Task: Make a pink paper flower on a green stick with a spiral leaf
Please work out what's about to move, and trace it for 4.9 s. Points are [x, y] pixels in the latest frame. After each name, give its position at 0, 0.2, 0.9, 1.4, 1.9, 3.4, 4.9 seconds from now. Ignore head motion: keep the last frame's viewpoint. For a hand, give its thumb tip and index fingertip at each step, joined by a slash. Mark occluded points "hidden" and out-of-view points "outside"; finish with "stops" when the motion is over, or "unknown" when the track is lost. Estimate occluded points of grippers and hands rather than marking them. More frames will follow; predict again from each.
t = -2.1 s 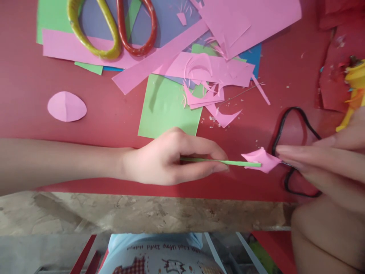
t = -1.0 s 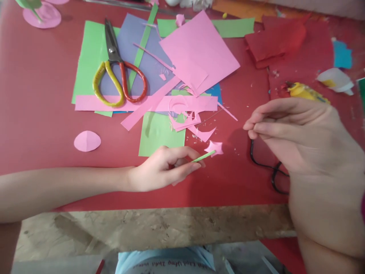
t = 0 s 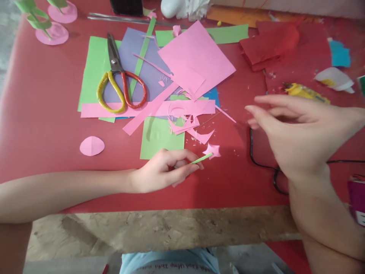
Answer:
left hand: [198, 167]/[199, 170] [199, 168]/[198, 169] [199, 167]/[194, 169] [199, 166]/[193, 171] [199, 168]/[195, 173] [202, 167]/[199, 183] [205, 167]/[197, 182]
right hand: [250, 105]/[249, 101] [249, 109]/[239, 102] [209, 154]/[203, 150] [206, 156]/[199, 144] [206, 154]/[198, 145] [204, 153]/[196, 150] [206, 150]/[199, 148]

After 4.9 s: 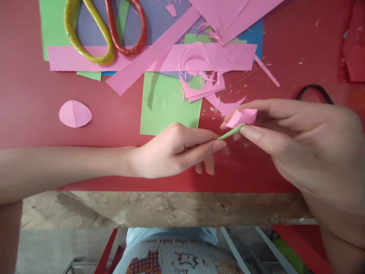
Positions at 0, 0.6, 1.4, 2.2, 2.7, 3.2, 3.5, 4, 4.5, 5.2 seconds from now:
left hand: [238, 148]/[219, 167] [228, 141]/[226, 163] [240, 136]/[227, 163] unknown
right hand: [237, 124]/[227, 120] [246, 117]/[228, 125] [244, 113]/[238, 137] unknown

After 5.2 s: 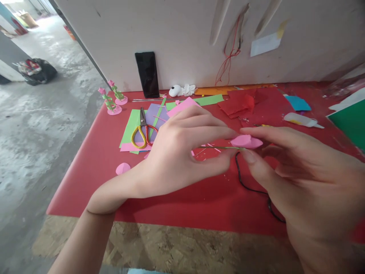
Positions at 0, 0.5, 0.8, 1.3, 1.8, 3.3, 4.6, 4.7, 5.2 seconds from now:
pink paper flower on a green stick: [238, 145] [239, 146] [242, 145] [235, 157] [224, 141] [242, 112] [236, 132] [235, 131] [225, 126]
left hand: [228, 144]/[242, 148] [230, 147]/[243, 149] [234, 150]/[243, 147] [237, 149]/[239, 153] [231, 142]/[234, 145] [232, 128]/[230, 136] [213, 149]/[212, 143] [212, 146]/[210, 140] [210, 125]/[201, 129]
right hand: [240, 147]/[239, 131] [241, 151]/[240, 135] [244, 147]/[239, 131] [244, 143]/[238, 131] [246, 145]/[247, 134] [226, 138]/[231, 158] [250, 120]/[244, 125] [249, 123]/[245, 126] [245, 122]/[239, 129]

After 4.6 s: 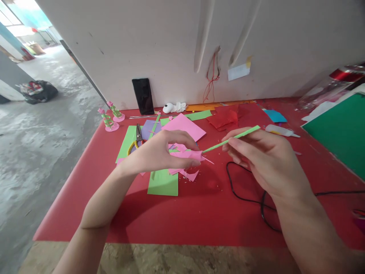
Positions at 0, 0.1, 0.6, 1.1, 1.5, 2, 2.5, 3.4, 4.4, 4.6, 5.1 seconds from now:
pink paper flower on a green stick: [216, 146] [215, 145] [207, 142] [197, 145] [198, 144] [201, 149] [216, 164] [208, 171] [212, 187] [217, 180] [216, 177]
left hand: [199, 161]/[198, 156] [197, 159]/[196, 154] [193, 141]/[187, 144] [203, 129]/[197, 143] [203, 127]/[198, 142] [210, 137]/[202, 150] [205, 150]/[215, 147] [207, 162]/[204, 164] [205, 182]/[195, 186] [210, 173]/[200, 175] [210, 158]/[202, 161]
right hand: [225, 137]/[222, 140] [224, 138]/[223, 141] [222, 138]/[219, 143] [195, 161]/[194, 167] [196, 160]/[195, 164] [195, 161]/[196, 168] [209, 162]/[207, 179] [210, 169]/[206, 172] [217, 177]/[215, 193] [220, 173]/[216, 186] [215, 163]/[214, 172]

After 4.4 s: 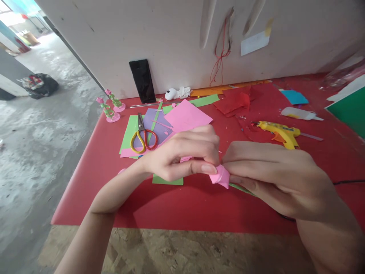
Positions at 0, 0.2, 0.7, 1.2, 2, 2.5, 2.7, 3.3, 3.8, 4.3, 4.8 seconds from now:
pink paper flower on a green stick: [224, 179] [230, 171] [228, 167] [225, 174] [219, 152] [217, 136] [223, 140] [230, 150] [230, 156] [229, 150] [231, 147]
left hand: [216, 173]/[204, 177] [223, 162]/[210, 165] [221, 145]/[211, 149] [219, 148]/[208, 153] [211, 121]/[210, 135] [225, 136]/[217, 134] [226, 146]/[227, 138] [226, 151]/[232, 143] [221, 144]/[221, 149] [212, 133]/[214, 145] [222, 140]/[211, 155]
right hand: [230, 167]/[227, 185] [233, 163]/[228, 178] [227, 152]/[226, 161] [222, 149]/[223, 163] [228, 133]/[227, 142] [230, 134]/[228, 136] [229, 142]/[230, 138] [240, 144]/[237, 152] [240, 154]/[231, 159] [229, 160]/[230, 136] [220, 153]/[223, 163]

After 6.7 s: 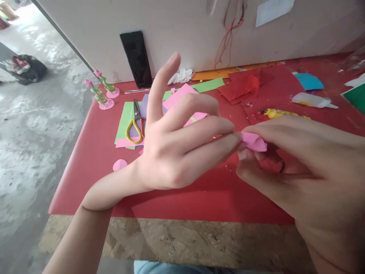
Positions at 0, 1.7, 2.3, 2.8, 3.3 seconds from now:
pink paper flower on a green stick: [250, 141] [249, 134] [252, 126] [254, 129] [223, 148]
left hand: [230, 137]/[228, 142] [231, 122]/[226, 126] [223, 124]/[230, 130] [232, 130]/[240, 128] [221, 140]/[211, 142]
right hand: [237, 145]/[249, 151] [288, 101]/[236, 134] [241, 133]/[246, 125] [244, 129]/[245, 131] [234, 142]/[235, 150]

